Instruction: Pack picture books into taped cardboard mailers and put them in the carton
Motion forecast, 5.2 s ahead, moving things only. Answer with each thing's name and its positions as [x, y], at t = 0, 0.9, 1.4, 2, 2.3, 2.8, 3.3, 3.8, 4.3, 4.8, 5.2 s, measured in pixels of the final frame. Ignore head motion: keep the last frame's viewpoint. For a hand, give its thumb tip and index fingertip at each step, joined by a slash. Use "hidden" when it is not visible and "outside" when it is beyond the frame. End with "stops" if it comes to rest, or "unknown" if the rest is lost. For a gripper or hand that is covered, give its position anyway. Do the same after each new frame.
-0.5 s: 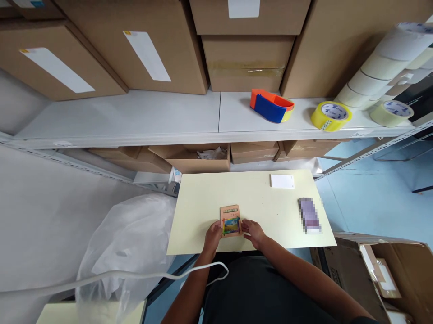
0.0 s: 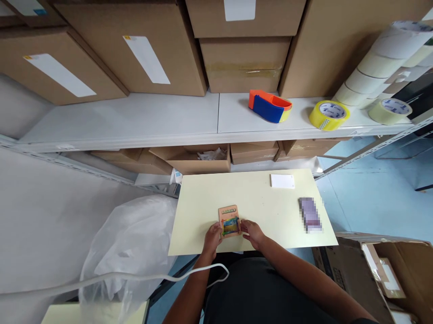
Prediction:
small orange picture book: [229, 221] [210, 209] [189, 191] [189, 185] stops
orange and blue tape dispenser: [269, 106] [269, 106] [269, 106] [269, 106] [269, 106] [265, 108] [270, 209] [279, 211] stops
translucent white foam wrap sheet: hidden hidden hidden hidden hidden hidden hidden hidden hidden [67, 290] [141, 252]
left hand: [222, 227]/[222, 223] [215, 220]/[206, 207] [195, 199]/[185, 189] [191, 191]/[181, 184] unknown
right hand: [240, 219]/[238, 222] [244, 220]/[244, 223] [241, 223]/[241, 225] [230, 219]/[229, 221] [241, 186]/[239, 188] [263, 109]/[268, 97] [278, 221]/[275, 217] [283, 226]/[280, 215] [213, 240]/[210, 233] [149, 269]/[146, 241] [204, 223]/[209, 210]

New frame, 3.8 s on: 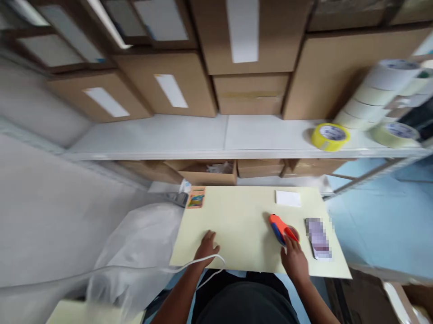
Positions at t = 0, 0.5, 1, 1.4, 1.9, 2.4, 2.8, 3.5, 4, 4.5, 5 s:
small orange picture book: [196, 197] [196, 197] [196, 197] [196, 197] [196, 197] [196, 197] [195, 196] [214, 215] [229, 230] [231, 233] [233, 233]
translucent white foam wrap sheet: hidden hidden [80, 285] [144, 256] [217, 232] [225, 229] [219, 231] stops
left hand: [219, 244]/[217, 236] [139, 268]/[132, 256] [117, 261]/[129, 255] [174, 257]/[180, 258] [213, 245]/[220, 235] [214, 242]/[215, 219] [200, 206]/[198, 201] unknown
right hand: [285, 247]/[283, 234] [211, 254]/[210, 247] [149, 275]/[150, 247] [204, 234]/[210, 223] [243, 249]/[242, 238] [253, 258]/[248, 244] [254, 263]/[249, 247] [252, 270]/[249, 249] [252, 263]/[251, 250] [259, 235]/[259, 239] [241, 240]/[240, 240]

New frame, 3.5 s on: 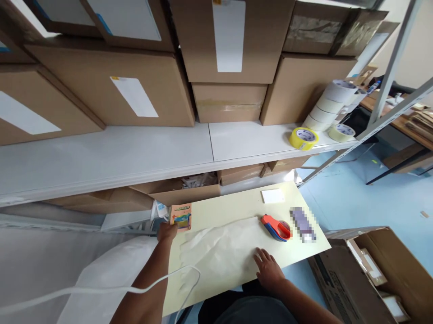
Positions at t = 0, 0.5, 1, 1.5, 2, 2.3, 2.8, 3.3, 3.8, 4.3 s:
small orange picture book: [207, 233] [227, 243] [229, 246] [231, 245] [236, 244] [236, 242] [236, 245] [232, 244] [219, 246] [221, 246]
translucent white foam wrap sheet: [220, 252] [220, 252] [224, 248] [224, 246] [221, 246] [223, 245] [222, 245] [223, 241] [220, 245] [224, 248]
right hand: [260, 275]/[252, 255] [260, 269]/[255, 256] [259, 238]/[259, 243] [245, 250]/[244, 250] [243, 263]/[232, 260] [244, 257]/[237, 253] unknown

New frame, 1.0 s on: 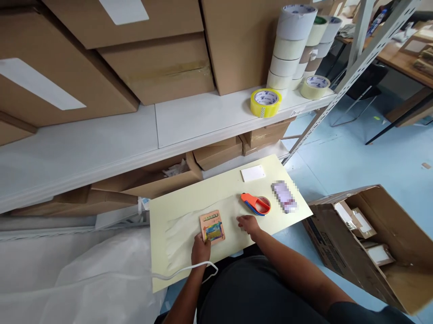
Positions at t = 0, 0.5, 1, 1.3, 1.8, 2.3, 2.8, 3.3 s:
small orange picture book: [212, 228] [214, 227] [218, 226] [217, 224] [218, 227] [212, 227] [201, 229] [205, 229]
left hand: [207, 238]/[205, 233] [208, 238]/[206, 230] [208, 238]/[203, 228] [215, 238]/[217, 226] [218, 236]/[212, 225] [213, 227]/[213, 225] [197, 233]/[199, 232] [198, 235]/[192, 231]
right hand: [237, 218]/[238, 222] [221, 231]/[220, 231] [221, 242]/[210, 241] [221, 237]/[214, 235] unknown

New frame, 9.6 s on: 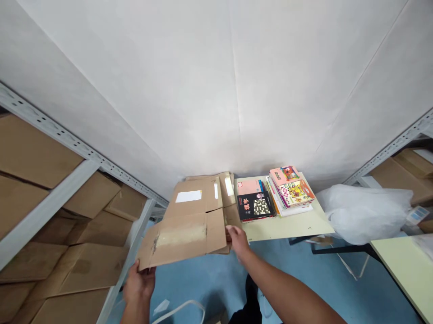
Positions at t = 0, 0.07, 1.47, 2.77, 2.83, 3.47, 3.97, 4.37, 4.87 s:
brown cardboard mailer box: [186, 223] [187, 221] outside outside outside outside outside outside outside
left hand: [142, 260]/[143, 252] [145, 256]/[145, 251] [352, 221]/[333, 208] outside outside unknown

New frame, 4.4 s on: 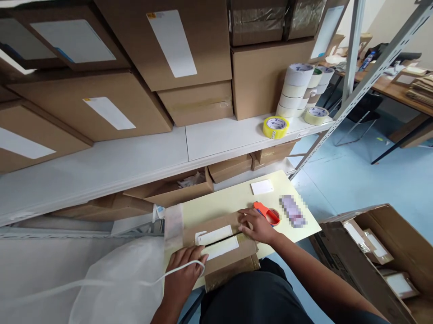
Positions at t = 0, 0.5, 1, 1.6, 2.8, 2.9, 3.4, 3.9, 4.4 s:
orange and blue tape dispenser: [267, 213] [265, 212] [249, 224] [231, 233] [226, 234] [226, 234] [221, 233] [240, 226] [266, 215]
brown cardboard mailer box: [219, 247] [220, 243] [222, 239] [202, 255] [219, 248] [218, 249] [221, 244] [223, 240] [229, 236]
left hand: [205, 254]/[204, 245] [200, 251]/[199, 240] [206, 243]/[205, 233] [197, 239]/[207, 241] [192, 244]/[192, 241] [190, 249]/[188, 240] [216, 257]/[201, 224] [213, 249]/[202, 222] [230, 256]/[226, 217]
right hand: [240, 228]/[239, 225] [266, 221]/[265, 218] [247, 229]/[251, 228] [226, 235]/[233, 233] [217, 237]/[225, 234] [217, 236]/[225, 234] [217, 235]/[224, 231] [240, 228]/[247, 223] [270, 216]/[274, 214]

